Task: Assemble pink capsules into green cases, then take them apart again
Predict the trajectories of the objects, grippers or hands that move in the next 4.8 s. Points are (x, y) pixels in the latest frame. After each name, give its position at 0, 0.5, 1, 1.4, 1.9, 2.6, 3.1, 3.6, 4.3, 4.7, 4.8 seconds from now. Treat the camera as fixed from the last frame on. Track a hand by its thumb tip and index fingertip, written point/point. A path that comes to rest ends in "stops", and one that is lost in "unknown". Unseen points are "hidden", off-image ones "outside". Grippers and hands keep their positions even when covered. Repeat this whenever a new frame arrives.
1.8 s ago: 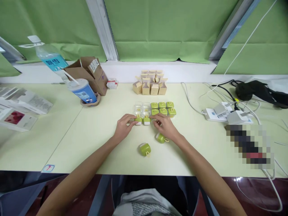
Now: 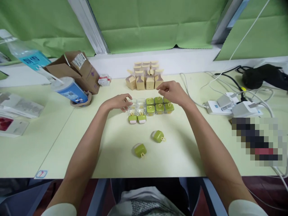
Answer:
green case with pink capsule: (151, 109) (151, 109) (151, 109) (151, 110) (151, 112) (151, 110) (152, 110) (172, 120) (161, 126) stops
green case with pink capsule: (150, 102) (150, 102) (150, 102) (148, 102) (149, 103) (149, 101) (150, 101) (177, 118) (170, 131) stops
left hand: (134, 104)/(132, 101) (148, 114)/(152, 90) (150, 115)/(152, 87) (150, 113)/(151, 87) (151, 113)/(151, 87) (151, 118)/(151, 85) (150, 117)/(150, 84) (150, 117)/(152, 86) (154, 117)/(157, 88) stops
right hand: (160, 93)/(157, 92) (154, 93)/(152, 91) (151, 95)/(151, 93) (149, 103)/(149, 99) (148, 102)/(149, 101) (148, 99)/(148, 98) (148, 96)/(148, 97) (163, 105)/(168, 108) (161, 129)/(159, 127) (164, 128)/(161, 125) (163, 126)/(161, 125)

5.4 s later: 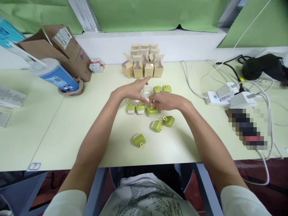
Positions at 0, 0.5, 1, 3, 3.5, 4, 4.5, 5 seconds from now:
left hand: (148, 104)/(153, 76) (146, 98)/(148, 82) (146, 96)/(148, 84) (146, 91)/(151, 83) (148, 91)/(151, 84) (150, 91)/(153, 87) (161, 104)/(161, 69) (158, 104)/(158, 68)
right hand: (153, 107)/(152, 108) (153, 105)/(150, 104) (154, 104)/(148, 101) unknown

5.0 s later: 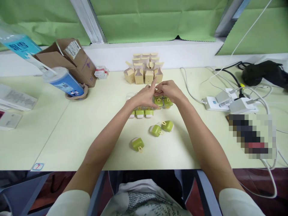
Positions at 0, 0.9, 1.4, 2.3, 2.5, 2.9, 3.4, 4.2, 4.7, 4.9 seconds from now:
green case with pink capsule: (158, 94) (160, 119) (160, 116) (158, 113) stops
green case with pink capsule: (166, 94) (166, 94) (166, 94) (166, 94) (166, 94) (166, 94) (166, 94) (169, 92) (180, 95) (174, 113)
left hand: (158, 108)/(158, 75) (151, 96)/(151, 74) (148, 91)/(151, 74) (147, 92)/(151, 76) (148, 92)/(151, 76) (148, 94)/(153, 78) (155, 97)/(158, 82) (166, 106)/(173, 73) (169, 107)/(172, 75) (153, 92)/(152, 66)
right hand: (156, 89)/(156, 87) (150, 113)/(155, 113) (165, 119)/(156, 115) (162, 116)/(160, 112) (162, 115)/(160, 112) (160, 113)/(156, 109) (172, 89)/(169, 85) (172, 91)/(168, 91) (180, 94)/(183, 91) (177, 112)/(176, 108)

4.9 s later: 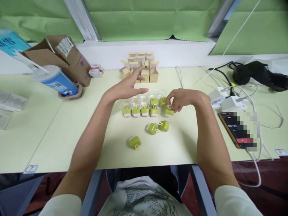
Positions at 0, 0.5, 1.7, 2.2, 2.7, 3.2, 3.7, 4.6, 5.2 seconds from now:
green case with pink capsule: (169, 112) (163, 112) stops
green case with pink capsule: (164, 101) (164, 101) (164, 101) (164, 101) (163, 100) (164, 100) (165, 99) (178, 113) (177, 121)
clear plastic cover: hidden hidden (163, 105) (163, 105) (163, 105) (163, 104) (161, 102) (152, 79) (133, 84)
left hand: (148, 92)/(147, 66) (129, 92)/(128, 71) outside (150, 104)/(158, 93) (160, 106)/(167, 90) (163, 106)/(168, 85) (163, 107)/(167, 83) (153, 88)/(157, 72) (132, 92)/(136, 83)
right hand: (172, 111)/(171, 107) (167, 111)/(165, 109) (168, 91)/(164, 85) (167, 100)/(161, 98) (168, 100)/(164, 99) (167, 99)/(164, 99) (171, 96)/(168, 98) (182, 106)/(179, 108) (156, 98)/(155, 98)

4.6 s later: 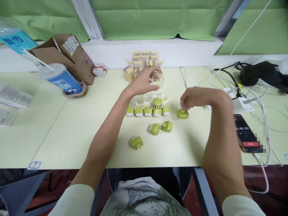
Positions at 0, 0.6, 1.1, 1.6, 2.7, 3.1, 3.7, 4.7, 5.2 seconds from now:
green case with pink capsule: (183, 114) (181, 123) stops
green case with pink capsule: (158, 102) (158, 102) (180, 87) (177, 91) (179, 86) (188, 106) hidden (182, 109) (182, 109)
clear plastic cover: (157, 79) (138, 84) (156, 93) (162, 99) (174, 104) stops
clear plastic cover: (158, 106) (158, 106) (176, 92) (173, 95) (172, 86) (161, 90) (154, 81) (160, 98) (160, 101)
left hand: (158, 89)/(163, 72) (137, 92)/(141, 83) (152, 98)/(158, 90) (158, 103)/(162, 97) (178, 96)/(178, 75) (163, 95)/(165, 86) (157, 88)/(157, 82) (160, 104)/(162, 98) (157, 106)/(160, 100)
right hand: (187, 107)/(183, 110) (161, 99)/(159, 98) (186, 81)/(182, 83) (184, 84)/(180, 86) (186, 77)/(184, 80) (196, 101)/(191, 103) (161, 106)/(155, 106) (169, 108)/(159, 111) (181, 99)/(178, 96)

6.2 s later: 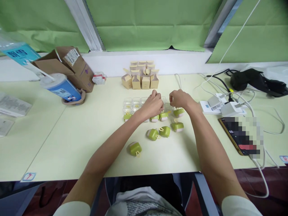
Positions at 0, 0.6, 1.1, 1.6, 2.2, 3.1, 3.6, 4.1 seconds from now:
left hand: (162, 107)/(161, 109) (152, 98)/(153, 97) (153, 102)/(161, 97) (148, 97)/(152, 90) (131, 102)/(133, 95) (139, 100)/(143, 96) (144, 103)/(149, 101) (145, 101)/(149, 98)
right hand: (174, 103)/(171, 102) (168, 104)/(163, 100) (167, 104)/(163, 104) (167, 102)/(164, 98) (162, 101)/(156, 99) (167, 101)/(158, 99) (166, 101)/(157, 98) (163, 101)/(155, 98)

